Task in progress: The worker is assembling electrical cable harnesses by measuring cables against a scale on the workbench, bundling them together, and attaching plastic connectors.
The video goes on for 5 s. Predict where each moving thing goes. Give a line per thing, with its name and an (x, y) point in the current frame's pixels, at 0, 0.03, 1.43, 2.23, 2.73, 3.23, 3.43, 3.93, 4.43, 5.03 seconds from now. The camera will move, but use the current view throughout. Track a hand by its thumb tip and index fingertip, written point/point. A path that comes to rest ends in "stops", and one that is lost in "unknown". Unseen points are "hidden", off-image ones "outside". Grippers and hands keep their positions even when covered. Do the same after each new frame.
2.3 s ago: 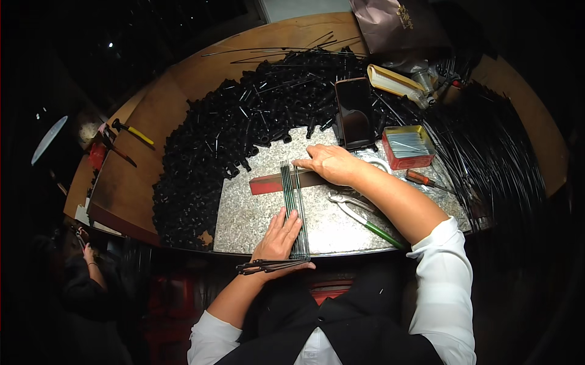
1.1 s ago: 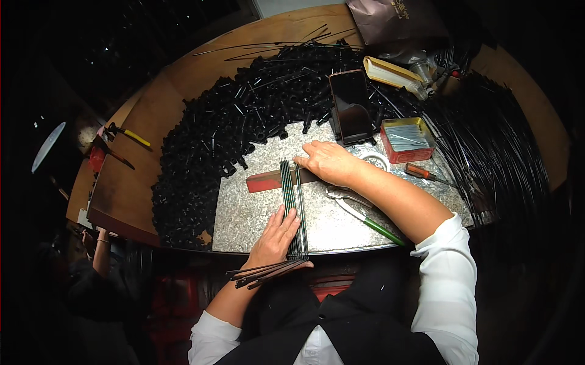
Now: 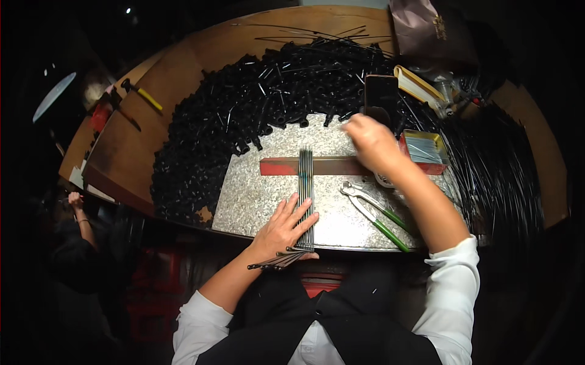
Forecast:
bundle of thin black metal ribs: (305, 203) (304, 203) (292, 216) (297, 211) (301, 209) (301, 208) (301, 208) (301, 207) (301, 205) hidden
left hand: (317, 259)/(318, 215) (314, 258)/(315, 215) (302, 268)/(302, 225) unknown
right hand: (354, 142)/(343, 134) (364, 136)/(354, 127) (341, 162)/(334, 157) (333, 157)/(322, 150) (332, 157)/(322, 149) (330, 157)/(325, 152) (329, 156)/(322, 149) (324, 154)/(318, 147) (319, 152)/(314, 147) (318, 152)/(309, 144)

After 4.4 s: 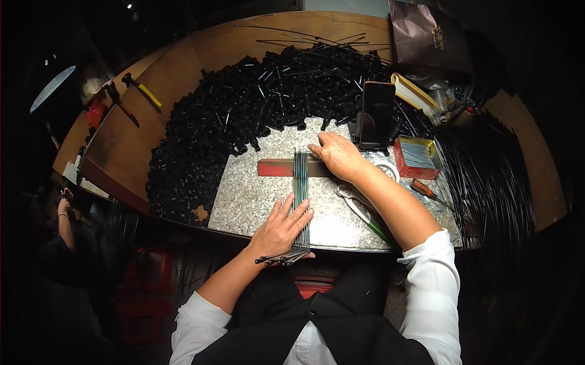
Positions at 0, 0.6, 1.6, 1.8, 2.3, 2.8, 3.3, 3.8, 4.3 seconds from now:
bundle of thin black metal ribs: (302, 203) hidden (300, 201) (298, 202) (288, 208) (238, 269) (228, 287) (229, 288) (242, 290)
right hand: (319, 152)/(314, 147) (318, 152)/(309, 145) (327, 156)/(306, 145) (350, 151)/(331, 140) (416, 156)/(413, 156) (386, 172)/(389, 168) (294, 294)/(259, 289) (296, 295)/(261, 291) (308, 306)/(271, 303)

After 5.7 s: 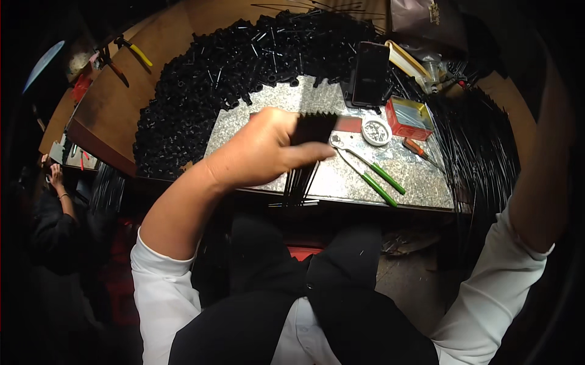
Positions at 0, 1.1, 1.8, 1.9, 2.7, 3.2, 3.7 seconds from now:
bundle of thin black metal ribs: (305, 160) (369, 132) (294, 172) (303, 180) (271, 189) (276, 194) (269, 213)
black plastic tube connector: hidden hidden hidden hidden (201, 92) (241, 139) (248, 153)
left hand: (337, 151)/(333, 145) (288, 195)/(296, 186) (283, 176)/(288, 138) (283, 186)/(287, 142) (203, 98)/(201, 92) (235, 127)/(239, 122) (245, 140)/(251, 137)
right hand: (442, 50)/(430, 36) (339, 140)/(336, 150) (286, 211)/(277, 203) (290, 197)/(281, 193) (262, 168)/(264, 174) (268, 174)/(270, 181) (258, 191)/(262, 199)

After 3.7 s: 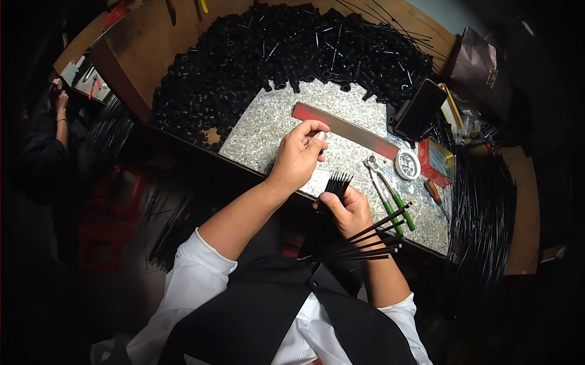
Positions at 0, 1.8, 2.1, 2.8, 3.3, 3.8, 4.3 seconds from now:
bundle of thin black metal ribs: (327, 219) (327, 202) (328, 202) (330, 201) (393, 215) (414, 209) (386, 203)
black plastic tube connector: (321, 148) (324, 157) (326, 158) (327, 160) (367, 170) (401, 168) (377, 165)
left hand: (324, 134)/(328, 131) (319, 151)/(328, 141) (322, 157)/(329, 144) (321, 174)/(324, 160) (371, 184)/(363, 168) (402, 181)/(396, 167) (378, 175)/(373, 163)
right hand: (323, 193)/(321, 201) (324, 183)/(318, 185) (325, 182)/(319, 184) (325, 186)/(320, 186) (393, 208)/(388, 205) (415, 202)/(413, 206) (387, 192)/(396, 200)

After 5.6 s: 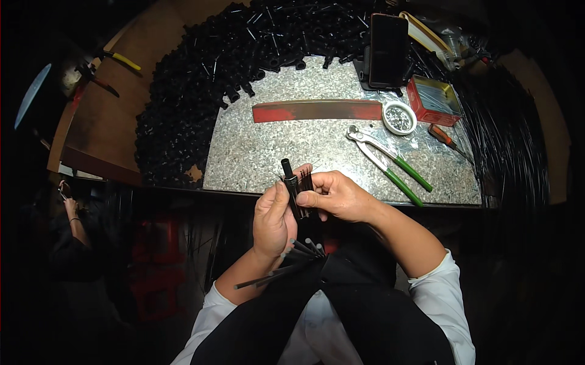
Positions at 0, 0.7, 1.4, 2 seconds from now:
bundle of thin black metal ribs: (309, 219) (235, 227) (229, 224) (236, 247)
black plastic tube connector: (289, 174) (231, 179) (229, 180) (231, 200)
black plastic tube connector: hidden hidden (255, 117) (226, 173)
left hand: (278, 181)/(306, 171) (220, 185)/(246, 173) (219, 188)/(243, 177) (223, 208)/(246, 204)
right hand: (293, 197)/(305, 208) (273, 95)/(275, 88) (247, 111)/(251, 98) (217, 166)/(222, 149)

